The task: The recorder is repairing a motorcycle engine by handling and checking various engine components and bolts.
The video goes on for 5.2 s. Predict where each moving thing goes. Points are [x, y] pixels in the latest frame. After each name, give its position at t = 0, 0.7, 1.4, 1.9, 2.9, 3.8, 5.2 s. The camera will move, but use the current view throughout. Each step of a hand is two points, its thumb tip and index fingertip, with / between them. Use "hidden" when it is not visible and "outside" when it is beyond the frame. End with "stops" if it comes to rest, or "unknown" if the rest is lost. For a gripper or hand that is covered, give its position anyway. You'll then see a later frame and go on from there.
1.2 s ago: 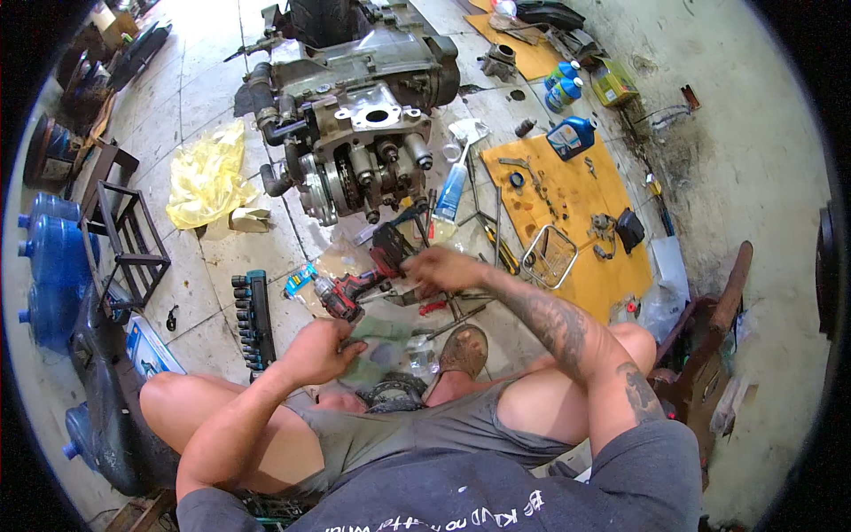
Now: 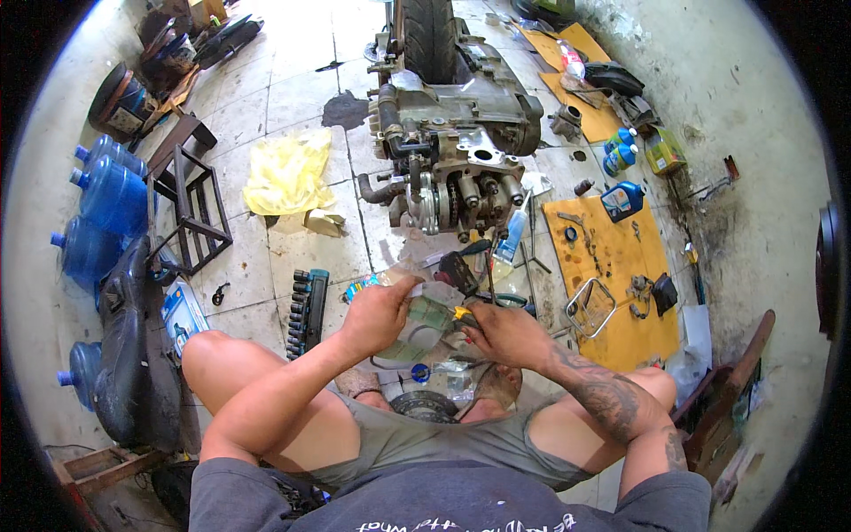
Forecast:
clear plastic packet with green gaskets: [416, 331] [381, 308] [416, 330] [427, 332] [391, 316] [409, 295] hidden
yellow utility knife: [464, 317] [502, 314] hidden hidden [492, 355] [492, 355] hidden
black cylinder head cover: [664, 293] [664, 293] [664, 293] [664, 293] [664, 293] [667, 291] [320, 337]
left hand: [408, 299]/[415, 283] [357, 256]/[367, 259] [415, 300]/[412, 297] [416, 309]/[408, 309] [375, 318]/[367, 273] [410, 361]/[391, 318] [293, 348]/[291, 314]
right hand: [468, 331]/[479, 317] [503, 325]/[509, 321] [437, 336]/[438, 320] [456, 314]/[455, 306] [530, 272]/[537, 257] [661, 304]/[670, 307] [478, 357]/[444, 310]

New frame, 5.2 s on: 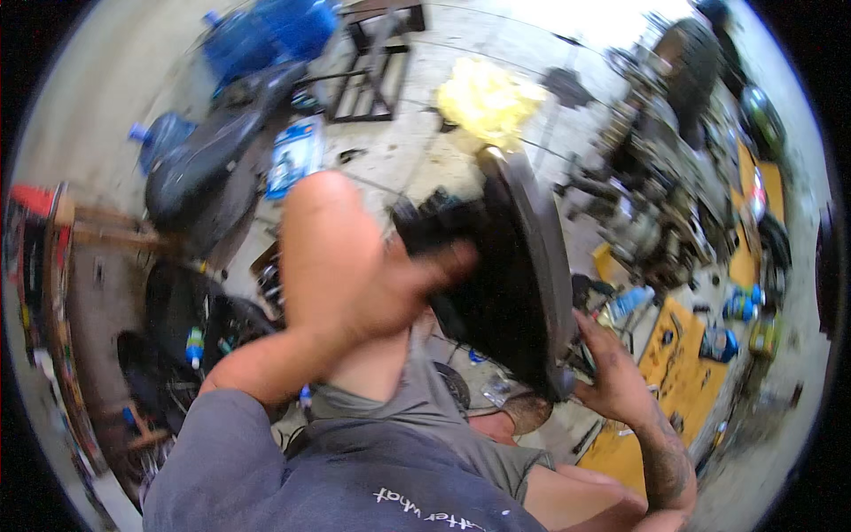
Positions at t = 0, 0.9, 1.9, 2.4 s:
black cylinder head cover: [495, 273] [338, 323] [318, 320] [222, 300]
dark green rag: hidden [322, 306] [402, 174] [482, 134]
left hand: [453, 262]/[467, 227] [340, 319]/[347, 321] [373, 227]/[368, 170] [360, 113]/[333, 87]
right hand: [567, 385]/[577, 326] [479, 302]/[467, 280] [311, 300]/[299, 167] [471, 172]/[480, 110]

